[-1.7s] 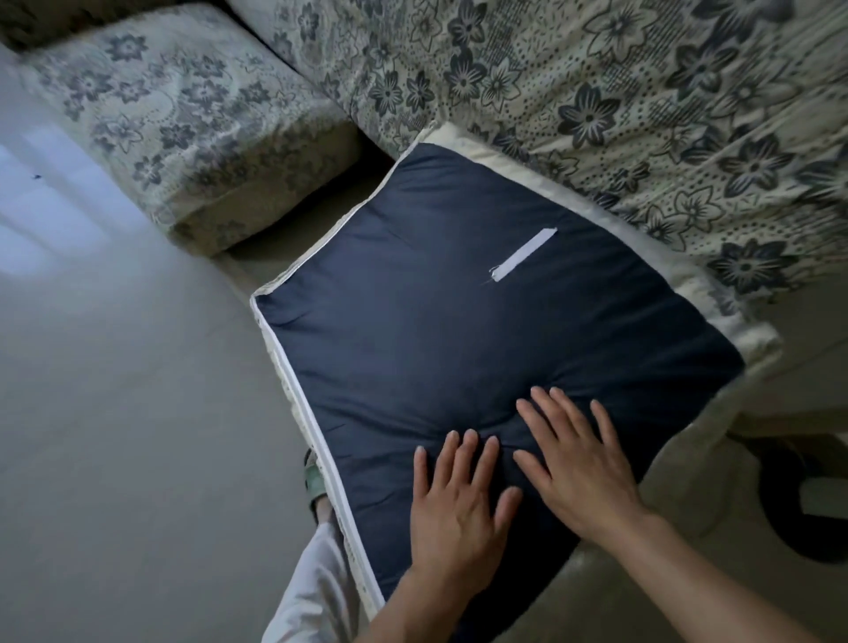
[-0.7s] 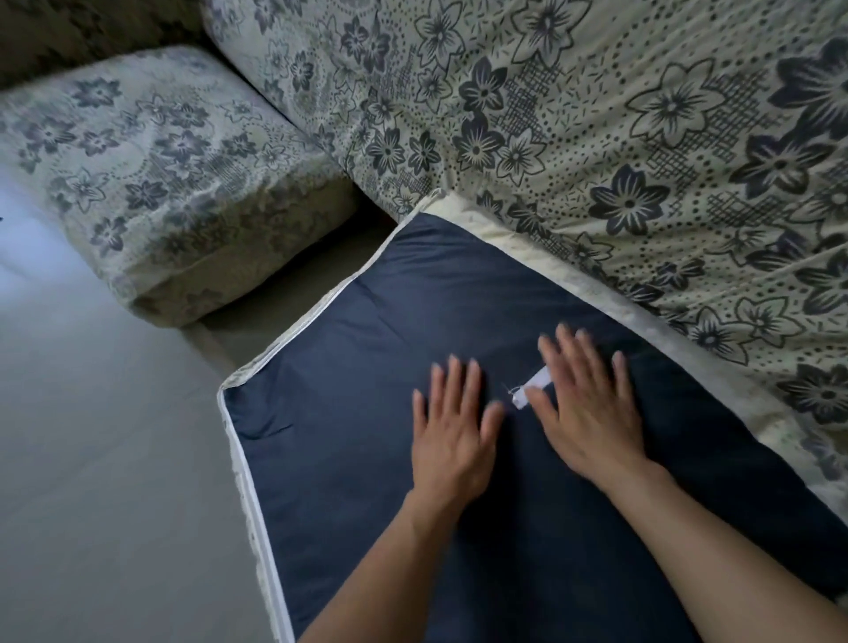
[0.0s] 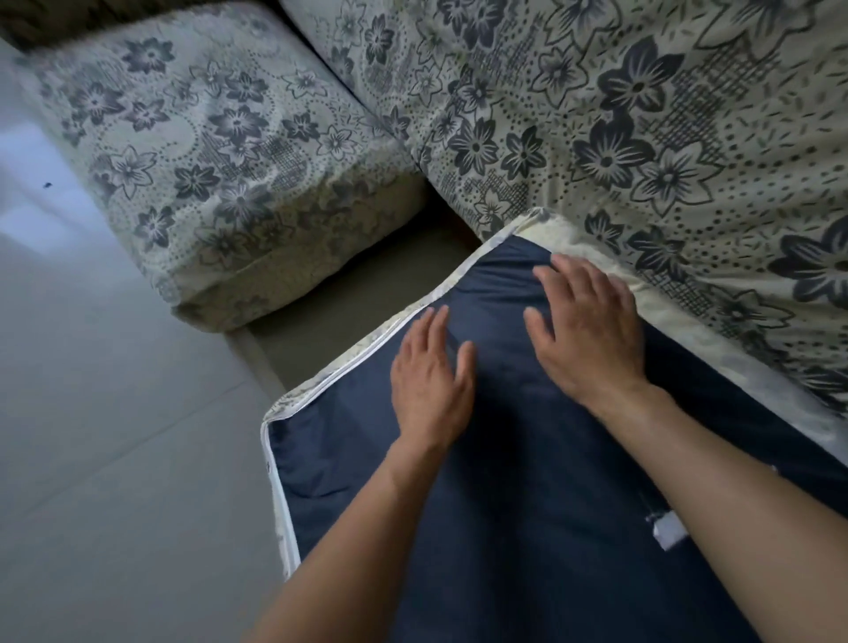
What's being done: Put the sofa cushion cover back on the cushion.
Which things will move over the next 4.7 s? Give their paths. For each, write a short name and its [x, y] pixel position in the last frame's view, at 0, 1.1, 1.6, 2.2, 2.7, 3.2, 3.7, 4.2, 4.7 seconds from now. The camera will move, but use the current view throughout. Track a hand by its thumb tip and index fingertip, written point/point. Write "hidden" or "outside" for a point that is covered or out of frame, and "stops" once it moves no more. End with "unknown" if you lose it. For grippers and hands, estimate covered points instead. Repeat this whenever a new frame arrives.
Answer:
left hand: [469, 343]/[445, 310] [323, 428]/[294, 398] [363, 579]/[333, 514] outside/[432, 624] outside outside outside/[612, 581] [583, 493]/[543, 427] [476, 344]/[449, 312]
right hand: [534, 312]/[545, 278] [343, 417]/[354, 371] [392, 538]/[399, 463] outside/[497, 593] outside outside [666, 618]/[693, 549] [599, 441]/[625, 406] [518, 356]/[535, 309]

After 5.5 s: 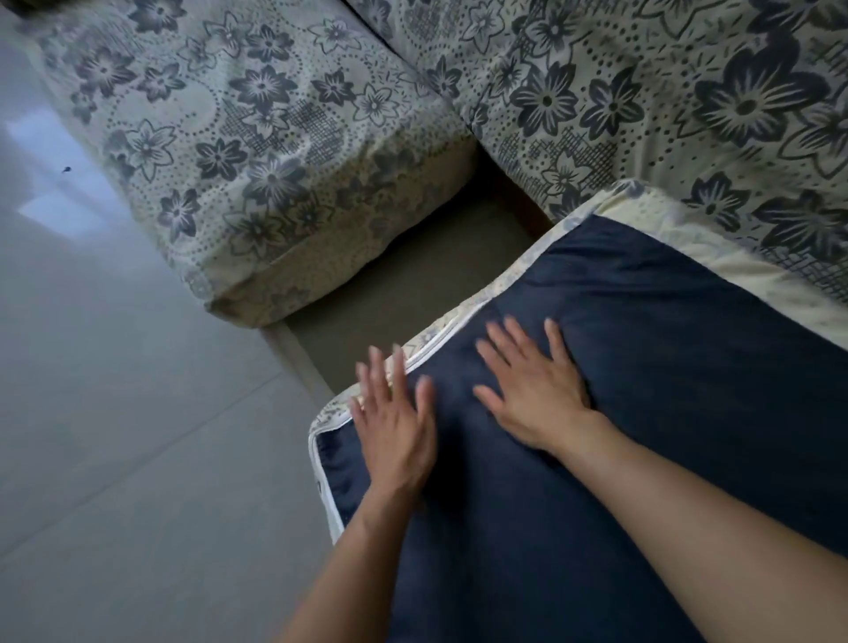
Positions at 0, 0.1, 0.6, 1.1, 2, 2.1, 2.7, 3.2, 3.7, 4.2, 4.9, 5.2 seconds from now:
floral sofa cushion with navy underside: [623, 517] [623, 517] [623, 517] [623, 517] [623, 517] [599, 532] [636, 546] [678, 579] [664, 521] [510, 429] outside outside
left hand: [427, 386]/[400, 353] [440, 426]/[422, 394] [364, 473]/[332, 437] [491, 578]/[492, 589] outside outside outside unknown
right hand: [471, 369]/[476, 319] [468, 383]/[482, 339] [391, 470]/[396, 400] [525, 635]/[509, 560] outside outside outside unknown

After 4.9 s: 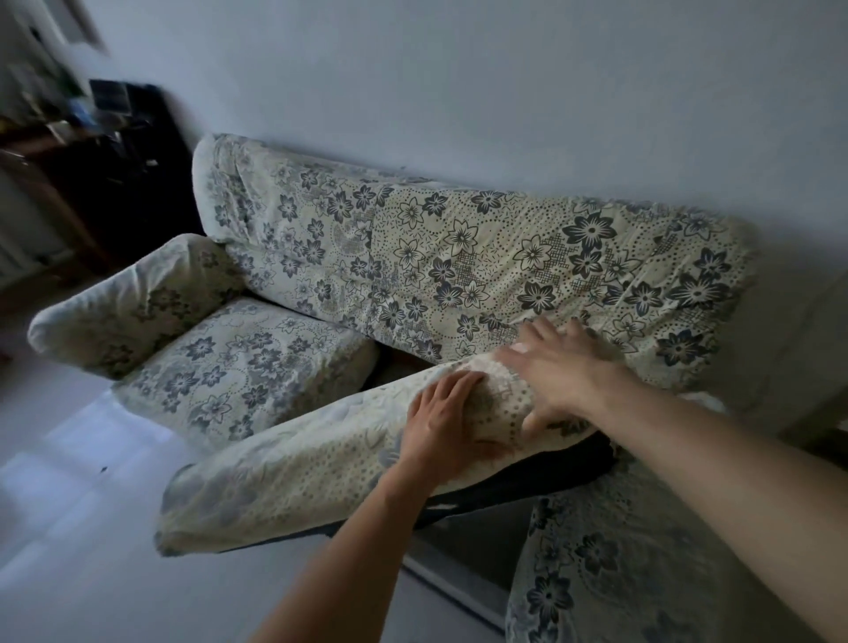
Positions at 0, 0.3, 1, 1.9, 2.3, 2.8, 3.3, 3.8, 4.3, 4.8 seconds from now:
floral sofa cushion with navy underside: [398, 444] [419, 452] [423, 507] [413, 480] [413, 480] [419, 476] [423, 464] [432, 465] [386, 434] [372, 420]
left hand: [507, 447]/[477, 370] [435, 474]/[420, 431] [323, 501]/[323, 550] [405, 474]/[400, 481] [426, 556]/[407, 529] [416, 547]/[391, 561] [423, 518]/[409, 544] [327, 473]/[306, 495] [274, 467]/[274, 464] [284, 469]/[290, 461]
right hand: [521, 432]/[496, 343] [510, 435]/[475, 389] [510, 539]/[486, 472] [471, 599]/[459, 548] [457, 625]/[504, 566] [462, 622]/[549, 599] [480, 568]/[543, 552] [382, 489]/[390, 450] [281, 455]/[282, 435] [275, 451]/[288, 452]

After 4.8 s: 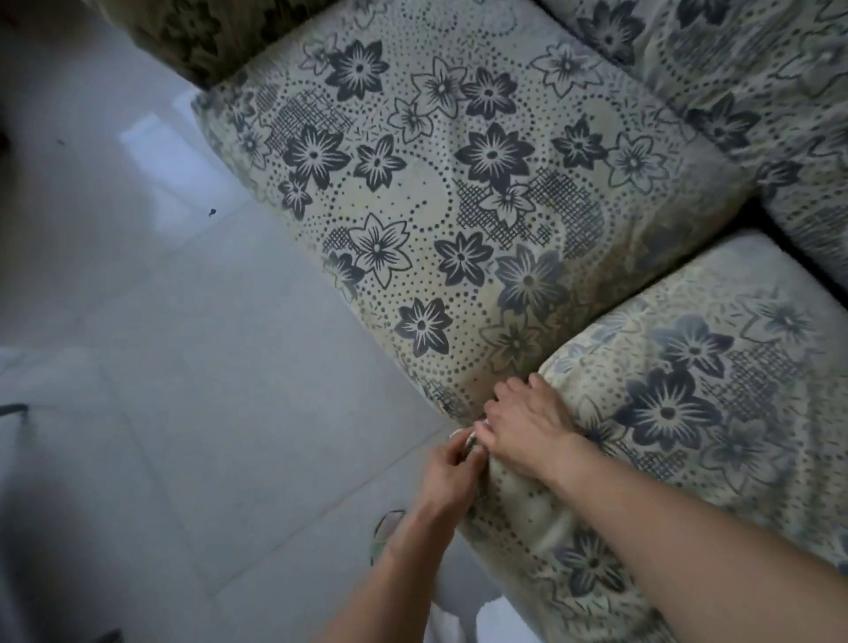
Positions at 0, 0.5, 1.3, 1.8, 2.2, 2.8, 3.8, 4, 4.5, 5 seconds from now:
floral sofa cushion with navy underside: [742, 491] [779, 468] [778, 494] [807, 578] [807, 578] [807, 578] outside [840, 605] outside [842, 628]
left hand: [482, 448]/[494, 433] [518, 421]/[515, 398] [703, 436]/[707, 335] [755, 488]/[808, 435] outside outside outside outside outside outside
right hand: [475, 415]/[491, 406] [542, 384]/[532, 366] [726, 336]/[785, 283] [839, 492]/outside outside outside outside outside outside outside

